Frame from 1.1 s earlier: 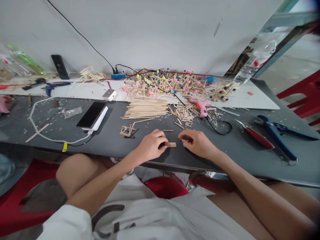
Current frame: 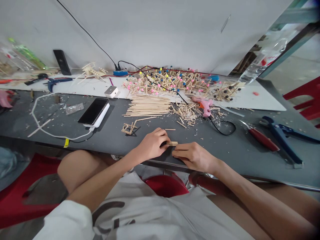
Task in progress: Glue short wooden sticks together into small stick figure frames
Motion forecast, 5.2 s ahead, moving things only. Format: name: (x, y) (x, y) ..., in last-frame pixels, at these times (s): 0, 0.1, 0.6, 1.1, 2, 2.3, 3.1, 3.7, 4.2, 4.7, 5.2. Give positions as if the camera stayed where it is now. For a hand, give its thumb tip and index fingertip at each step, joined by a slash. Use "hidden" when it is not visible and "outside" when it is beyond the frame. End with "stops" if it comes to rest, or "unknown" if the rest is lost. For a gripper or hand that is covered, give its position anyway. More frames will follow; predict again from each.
bunch of short wooden sticks: (172, 143) (172, 143) (172, 144) (172, 143) (172, 144) (172, 144) (172, 143) (172, 143) (172, 143) (173, 146) (173, 152)
left hand: (169, 144)/(170, 144) (169, 144)/(170, 144) (168, 144)/(170, 144) (168, 145)/(170, 144) (167, 144)/(166, 143) (167, 144)/(166, 144) (167, 144)/(166, 143) (166, 144)/(167, 144) (166, 145)/(167, 144) (166, 147)/(167, 147) (167, 153)/(167, 152)
right hand: (180, 154)/(174, 160) (180, 153)/(173, 159) (181, 149)/(186, 149) (189, 136)/(185, 127) (180, 145)/(178, 141) (180, 144)/(179, 142) (180, 144)/(179, 142) (180, 145)/(179, 142) (180, 145)/(178, 143) (180, 147)/(179, 145) (181, 154)/(180, 150)

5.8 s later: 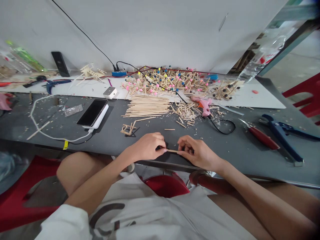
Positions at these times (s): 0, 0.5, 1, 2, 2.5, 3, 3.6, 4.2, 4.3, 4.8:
left hand: (166, 149)/(164, 151) (165, 150)/(165, 148) (165, 148)/(164, 151) (173, 156)/(167, 156) (172, 156)/(167, 156) (169, 157)/(166, 156) (166, 155)/(163, 156) (165, 155)/(162, 159) (165, 155)/(162, 159) (166, 155)/(163, 157)
right hand: (180, 152)/(179, 145) (179, 153)/(178, 147) (180, 151)/(178, 144) (178, 146)/(177, 145) (182, 139)/(178, 140) (181, 136)/(184, 135) (178, 152)/(175, 153) (178, 153)/(175, 154) (178, 153)/(175, 154) (180, 145)/(178, 146)

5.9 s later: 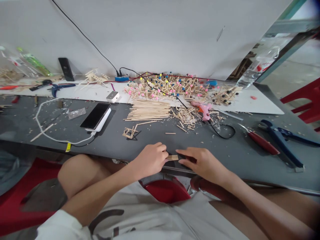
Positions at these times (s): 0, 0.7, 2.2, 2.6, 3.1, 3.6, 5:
left hand: (167, 158)/(164, 161) (168, 159)/(165, 161) (170, 160)/(166, 160) (170, 160)/(166, 161) (171, 163)/(166, 163) (170, 159)/(168, 161) (173, 156)/(171, 161)
right hand: (182, 159)/(176, 152) (178, 158)/(175, 158) (177, 157)/(176, 159) (177, 157)/(176, 159) (179, 159)/(176, 163) (177, 157)/(176, 161) (179, 154)/(179, 161)

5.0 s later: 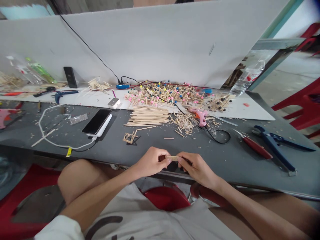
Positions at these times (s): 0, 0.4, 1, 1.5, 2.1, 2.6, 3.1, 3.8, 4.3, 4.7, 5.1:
bunch of short wooden sticks: (172, 158) (172, 158) (172, 159) (173, 154) (175, 158) (174, 162) (175, 161) (173, 160) (168, 149) (169, 151) (174, 155)
left hand: (172, 160)/(170, 166) (172, 161)/(171, 166) (172, 161)/(170, 166) (173, 157)/(174, 160) (175, 161)/(169, 167) (179, 164)/(169, 171) (177, 162)/(171, 167) (172, 160)/(171, 162) (166, 149)/(166, 152) (167, 149)/(167, 153) (170, 157)/(173, 156)
right hand: (177, 158)/(178, 165) (177, 160)/(177, 165) (182, 161)/(182, 165) (188, 142)/(185, 142) (176, 161)/(178, 167) (176, 162)/(181, 172) (177, 162)/(177, 167) (179, 159)/(174, 162) (172, 148)/(169, 141) (182, 143)/(183, 139) (178, 157)/(171, 153)

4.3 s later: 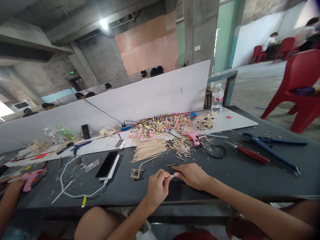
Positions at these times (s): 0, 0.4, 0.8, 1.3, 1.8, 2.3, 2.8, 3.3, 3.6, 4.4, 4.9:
bunch of short wooden sticks: (171, 177) (172, 178) (177, 181) (178, 182) (176, 179) stops
left hand: (169, 176)/(170, 179) (170, 176)/(171, 180) (174, 183)/(177, 182) (175, 184)/(179, 178) (181, 189)/(177, 171) (181, 189)/(177, 173) (181, 189)/(176, 173) (181, 189)/(176, 173) (175, 183)/(178, 171) (176, 181)/(180, 174) (177, 182)/(182, 178)
right hand: (175, 174)/(172, 168) (184, 167)/(184, 163) (180, 182)/(175, 180) (180, 185)/(181, 185) (176, 180)/(181, 190) (177, 179)/(183, 189) (176, 180)/(182, 189) (177, 179)/(178, 184) (179, 173)/(179, 176) (180, 176)/(181, 180) (180, 175)/(180, 180)

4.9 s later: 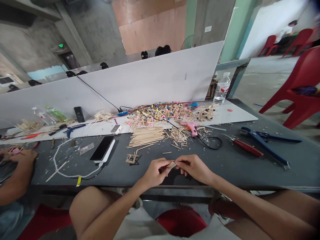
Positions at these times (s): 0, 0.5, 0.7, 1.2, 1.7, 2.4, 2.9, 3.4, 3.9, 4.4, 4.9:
left hand: (172, 168)/(177, 165) (171, 172)/(178, 171) (172, 171)/(178, 169) (173, 169)/(176, 166) (172, 167)/(174, 162) (173, 170)/(174, 159) (176, 174)/(173, 157) (174, 171)/(171, 157) stops
right hand: (175, 163)/(175, 167) (179, 169)/(176, 173) (179, 170)/(177, 173) (177, 163)/(180, 170) (175, 162)/(174, 166) (172, 163)/(173, 168) (172, 161)/(174, 168) (176, 153)/(177, 159) (173, 165)/(178, 172) (194, 134)/(194, 135) (194, 130)/(196, 127)

